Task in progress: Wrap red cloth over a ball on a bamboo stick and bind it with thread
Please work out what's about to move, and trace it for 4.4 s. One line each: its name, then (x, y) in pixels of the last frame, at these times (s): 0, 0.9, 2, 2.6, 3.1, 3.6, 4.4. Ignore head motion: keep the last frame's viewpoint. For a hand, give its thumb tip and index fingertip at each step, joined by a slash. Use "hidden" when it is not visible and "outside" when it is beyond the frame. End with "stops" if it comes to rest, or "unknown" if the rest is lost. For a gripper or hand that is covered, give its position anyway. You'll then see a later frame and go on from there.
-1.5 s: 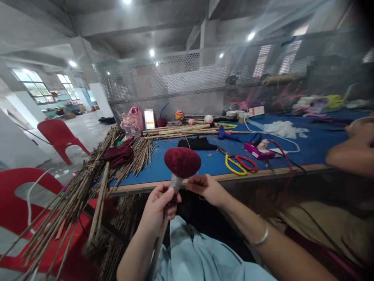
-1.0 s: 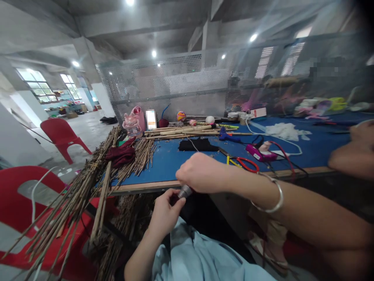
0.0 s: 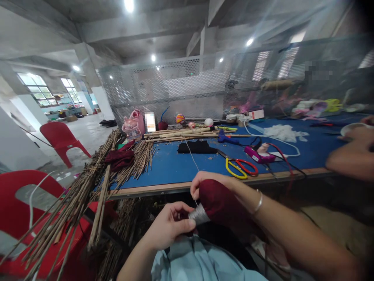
bamboo stick with red cloth ball head: (215, 203) (186, 171) (188, 155) stops
grey thread: (196, 165) (188, 188) hidden hidden (184, 161) stops
left hand: (196, 221)/(195, 215) (182, 194)/(179, 189) (194, 147)/(192, 143) (183, 145)/(184, 144) (187, 170)/(182, 160) stops
right hand: (192, 198)/(193, 195) (190, 191)/(188, 198) (181, 165)/(179, 163) (177, 165)/(175, 163) (181, 163)/(179, 164) stops

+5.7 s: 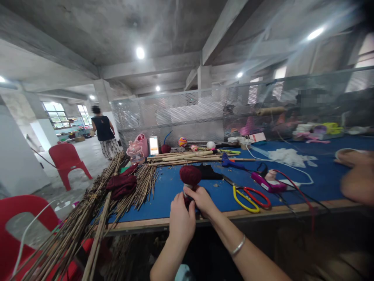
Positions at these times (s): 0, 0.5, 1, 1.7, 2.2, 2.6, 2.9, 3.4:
bamboo stick with red cloth ball head: (191, 177) (189, 177) (187, 175) (189, 177) (188, 177) (185, 180) (191, 181) (190, 189)
grey thread: (188, 187) (187, 187) (185, 185) (186, 188) (185, 189) (188, 197) (191, 198) (187, 202)
left hand: (190, 202)/(186, 191) (186, 197)/(186, 193) (185, 193)/(188, 196) (188, 196)/(189, 200) (184, 195)/(186, 202) (183, 197)/(183, 207) (186, 198)/(187, 208) (190, 212)/(184, 203)
right hand: (183, 188)/(183, 190) (183, 188)/(183, 190) (182, 186)/(182, 189) (184, 188)/(183, 188) (185, 192)/(185, 193) (189, 198)/(194, 203) (191, 198)/(193, 200) (184, 207)/(182, 206)

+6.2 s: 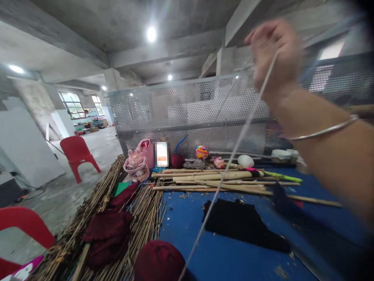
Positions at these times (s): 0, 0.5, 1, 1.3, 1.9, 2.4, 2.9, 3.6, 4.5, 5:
bamboo stick with red cloth ball head: hidden hidden hidden (221, 265) (220, 261) (225, 265) (220, 265) outside (212, 269) (207, 271)
grey thread: (240, 140) (271, 247) hidden outside outside outside outside outside hidden outside

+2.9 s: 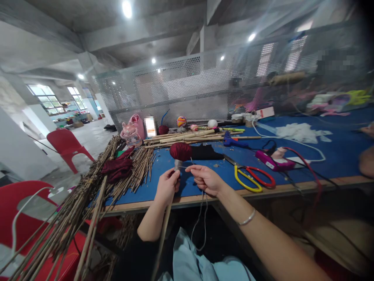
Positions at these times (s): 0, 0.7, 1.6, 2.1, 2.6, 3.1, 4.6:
grey thread: (204, 203) (204, 203) (203, 211) (201, 211) (200, 209) (200, 208) (201, 206)
left hand: (181, 170)/(180, 173) (179, 173)/(179, 177) (172, 170)/(174, 182) (171, 171)/(175, 179) (174, 171)/(182, 180) (184, 174)/(179, 172) (172, 167)/(175, 178)
right hand: (190, 170)/(187, 171) (187, 170)/(186, 170) (185, 178)/(184, 180) (182, 172)/(182, 175) (181, 172)/(182, 173) (183, 169)/(181, 171) (182, 175)/(183, 176)

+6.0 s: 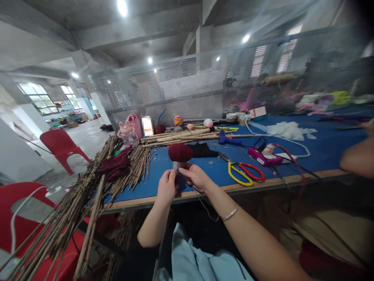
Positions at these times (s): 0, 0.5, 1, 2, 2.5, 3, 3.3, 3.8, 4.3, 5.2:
bamboo stick with red cloth ball head: (179, 155) (177, 155) (180, 157) (169, 155) (170, 155) (170, 155) (172, 155) (173, 155) (177, 155) (185, 156)
grey thread: (204, 206) (204, 204) (202, 203) hidden hidden (212, 212) (201, 162) (200, 162) (204, 165) (208, 167)
left hand: (176, 169)/(177, 174) (172, 168)/(174, 175) (173, 169)/(181, 179) (168, 167)/(167, 172) (167, 167)/(167, 173) (168, 167)/(169, 172) (170, 167)/(171, 172) (171, 167)/(172, 173) (175, 169)/(175, 170) (177, 171)/(182, 174)

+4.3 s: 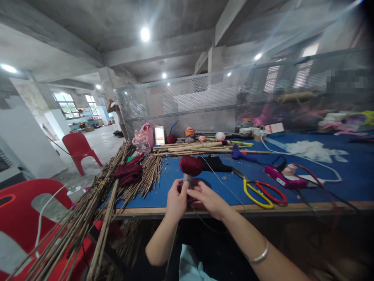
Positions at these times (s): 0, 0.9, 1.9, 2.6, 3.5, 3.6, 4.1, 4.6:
bamboo stick with red cloth ball head: (191, 168) (198, 169) (193, 168) (195, 167) (200, 170) (199, 169) (198, 169) (208, 171)
grey thread: (219, 180) (223, 183) (221, 181) (223, 183) (202, 186) (219, 177) (218, 178) (228, 189)
left hand: (188, 182)/(188, 183) (190, 184)/(194, 188) (195, 188)/(188, 187) (195, 190)/(192, 185) (199, 188)/(198, 181) (199, 187)/(197, 182) (195, 186)/(192, 186) (206, 189)/(201, 187)
right hand: (188, 188)/(189, 184) (194, 183)/(192, 185) (195, 183)/(196, 186) (194, 184)/(191, 183) (204, 185)/(201, 186) (204, 185)/(201, 186) (200, 184)/(200, 186) (203, 184)/(205, 187)

